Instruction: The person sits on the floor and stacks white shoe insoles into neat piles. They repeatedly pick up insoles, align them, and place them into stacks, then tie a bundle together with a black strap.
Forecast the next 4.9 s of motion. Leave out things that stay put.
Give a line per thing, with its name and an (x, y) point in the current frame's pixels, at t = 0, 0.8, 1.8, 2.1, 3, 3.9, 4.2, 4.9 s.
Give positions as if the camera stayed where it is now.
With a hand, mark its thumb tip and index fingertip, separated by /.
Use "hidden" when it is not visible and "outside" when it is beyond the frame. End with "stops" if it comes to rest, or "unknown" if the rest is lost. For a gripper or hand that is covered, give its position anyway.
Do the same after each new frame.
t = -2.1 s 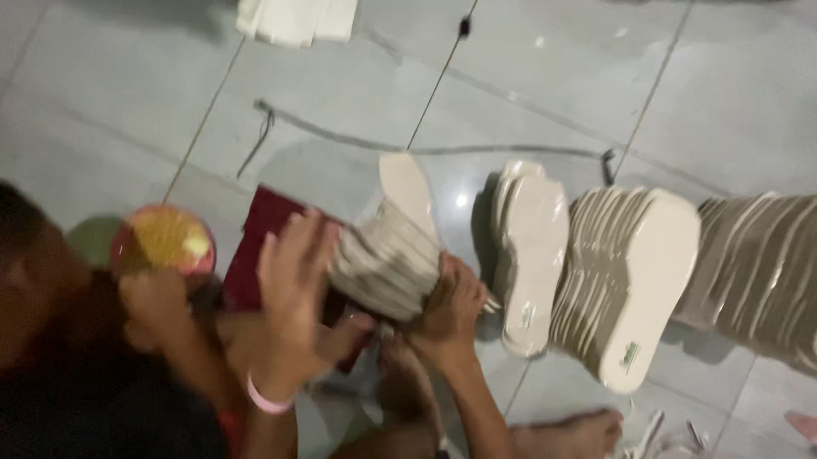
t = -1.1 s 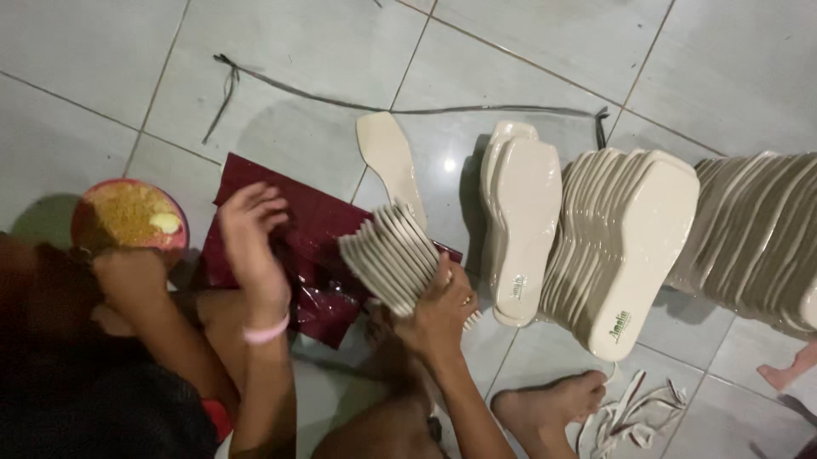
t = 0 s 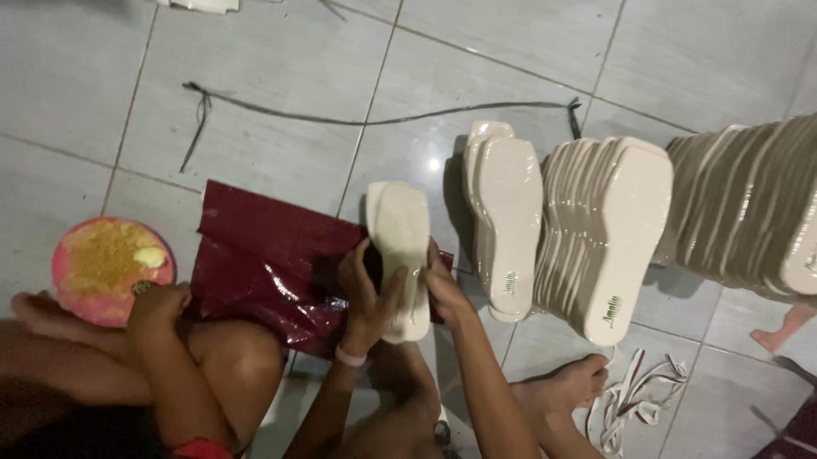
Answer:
small stack of white insoles: (401, 259) (397, 252) (556, 227) (558, 240) (537, 235) (560, 239) (567, 244) (569, 244)
left hand: (401, 284)/(399, 263) (407, 268)/(384, 230) (553, 241)/(508, 188) (537, 250)/(489, 199) (501, 229)/(484, 188) (551, 259)/(555, 217) (577, 273)/(576, 220) (570, 267)/(576, 213)
right hand: (408, 272)/(418, 233) (401, 264)/(429, 224) (645, 398)/(623, 362) (682, 294)/(663, 261) (658, 247)/(694, 221) (624, 255)/(669, 216) (613, 257)/(651, 215) (607, 255)/(634, 211)

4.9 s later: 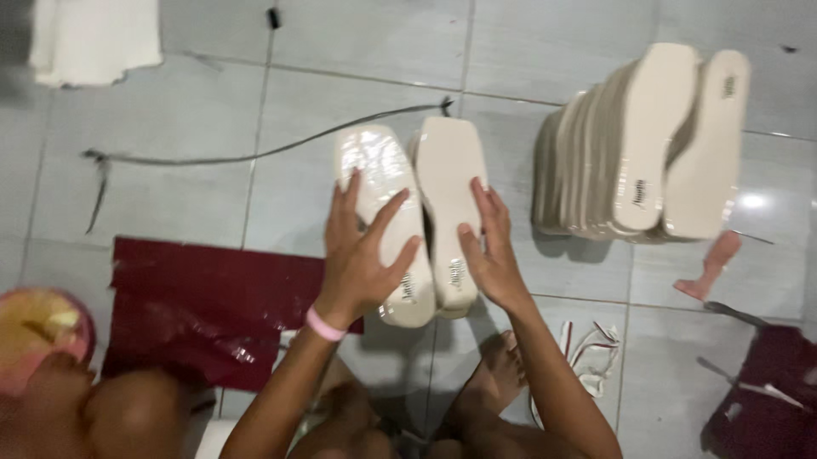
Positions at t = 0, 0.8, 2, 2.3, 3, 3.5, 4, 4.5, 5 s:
small stack of white insoles: (387, 217) (416, 235) (416, 235) (416, 235) (400, 222) (385, 229) (395, 220) (368, 204) (368, 204)
left hand: (418, 243)/(406, 192) (334, 256)/(326, 232) outside/(483, 318) (352, 118)/(347, 76) (384, 286)/(359, 239) (414, 295)/(389, 249) (406, 288)/(384, 246) (417, 393)/(422, 387) (440, 323)/(431, 288)
right hand: (463, 228)/(476, 183) (542, 282)/(522, 259) (520, 313)/(515, 308) (520, 310)/(515, 306) (540, 296)/(534, 276) (544, 390)/(529, 342) (484, 365)/(476, 342) (501, 304)/(493, 292) (513, 224)/(502, 193)

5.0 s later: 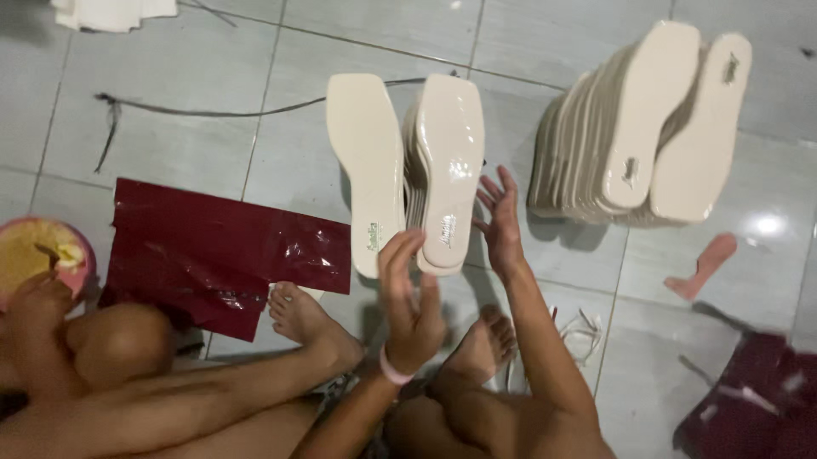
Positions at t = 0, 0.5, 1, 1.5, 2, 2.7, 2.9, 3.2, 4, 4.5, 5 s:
tall stack of white insoles: (444, 170) (439, 171) (452, 177) (468, 175) (470, 176) (482, 272) (485, 276) (493, 270) (576, 303) (532, 304) (641, 337)
left hand: (425, 274)/(418, 240) (404, 275)/(406, 262) (408, 264)/(414, 252) (400, 249)/(405, 238) (442, 229)/(410, 223) (463, 314)/(411, 263) (466, 319)/(417, 263) (477, 294)/(427, 243) (538, 324)/(494, 270) (532, 326)/(481, 279) (625, 337)/(596, 281)
right hand: (506, 198)/(498, 173) (440, 198)/(466, 148) (469, 205)/(478, 159) (507, 202)/(510, 159) (498, 214)/(530, 158) (504, 305)/(552, 273) (485, 304)/(551, 270) (506, 293)/(539, 273) (569, 336)/(634, 334) (543, 325)/(606, 318) (720, 398)/(746, 376)

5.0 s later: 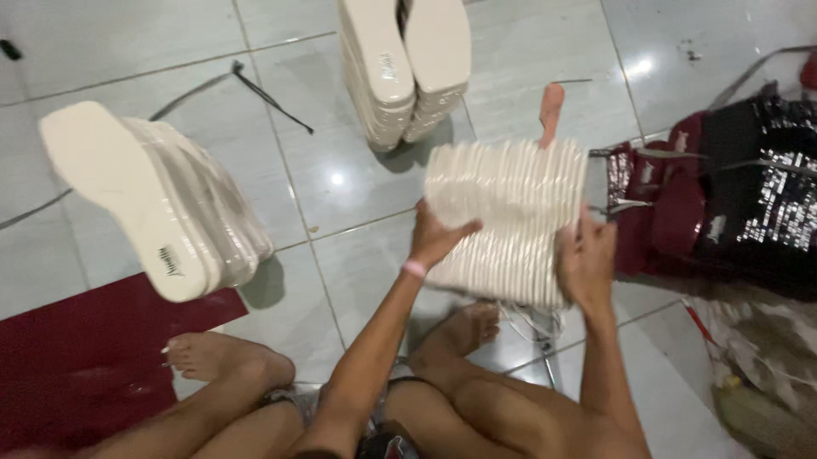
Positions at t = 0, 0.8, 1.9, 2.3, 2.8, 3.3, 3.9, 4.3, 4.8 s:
tall stack of white insoles: (502, 219) (535, 174) (533, 170) (533, 170) (533, 170) (533, 170) (533, 170) (540, 171) (524, 164)
black strap: (45, 207) (45, 207) (214, 149) (323, 205) (322, 201) (353, 214) (355, 235) stops
left hand: (481, 227)/(443, 192) (437, 203)/(438, 206) (325, 161)/(331, 160) (500, 303)/(500, 285) (482, 307)/(491, 287) (486, 308)/(500, 294) (464, 206)/(455, 190) (485, 194)/(483, 193) (487, 186)/(475, 191)
right hand: (568, 234)/(584, 204) (564, 172)/(571, 150) (615, 188)/(620, 180) (496, 320)/(521, 285) (504, 300)/(509, 307) (550, 290)/(545, 287) (588, 270)/(587, 272) (540, 198)/(532, 194) (520, 191)/(511, 190)

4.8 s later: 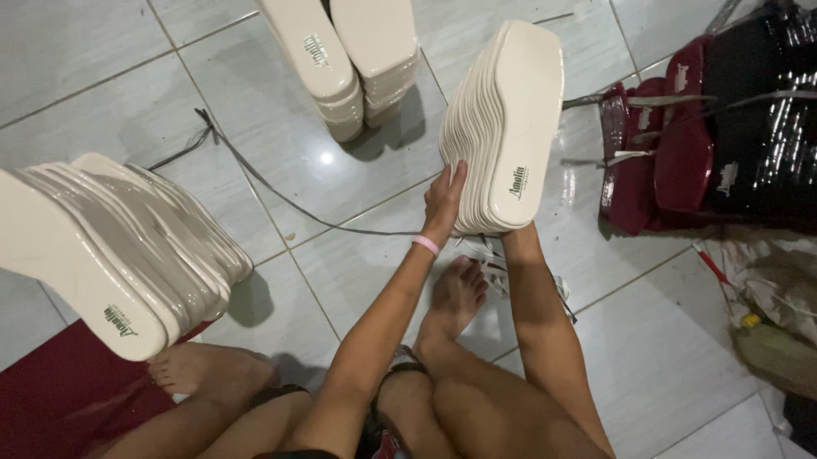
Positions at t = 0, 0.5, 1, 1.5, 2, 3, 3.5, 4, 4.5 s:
tall stack of white insoles: (502, 131) (482, 197) (474, 220) (434, 213) (434, 213) (434, 213) (478, 223) (480, 223) (491, 209)
tall stack of white insoles: (319, 64) (319, 64) (319, 64) (299, 50) (289, 40) stops
left hand: (462, 163)/(453, 166) (448, 241)/(442, 219) (428, 241)/(418, 221) (344, 144)/(287, 121) (346, 136)/(286, 109) (336, 171)/(330, 172) (483, 178)/(442, 140) (421, 195)/(415, 162) (345, 117)/(344, 102)
right hand: (505, 157)/(495, 157) (494, 223)/(483, 225) (516, 229)/(501, 237) (594, 183)/(582, 163) (386, 135)/(393, 117) (384, 187)/(387, 178) (523, 192)/(495, 176) (575, 185)/(567, 156) (468, 24)/(478, 8)

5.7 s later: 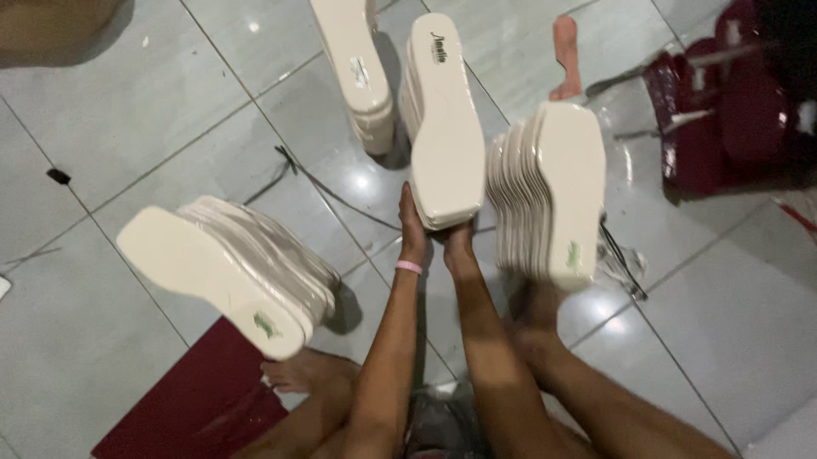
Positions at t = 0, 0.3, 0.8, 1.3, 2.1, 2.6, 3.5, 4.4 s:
tall stack of white insoles: (442, 125) (458, 179) (505, 209) (519, 216) (510, 231) stops
black strap: (377, 219) (377, 219) (377, 219) (377, 219) (394, 233) (418, 247) (578, 222) (565, 228)
left hand: (404, 189)/(422, 180) (423, 237)/(440, 225) (456, 253)/(451, 236) (448, 240)/(457, 230) (403, 226)/(388, 233) (383, 225)/(382, 223) (598, 240)/(611, 225) (608, 205)/(601, 203)
right hand: (464, 203)/(450, 197) (476, 239)/(465, 230) (501, 265)/(491, 250) (593, 267)/(582, 262) (587, 211)/(573, 234) (629, 216)/(620, 219) (592, 215)/(561, 208) (636, 221)/(598, 217)

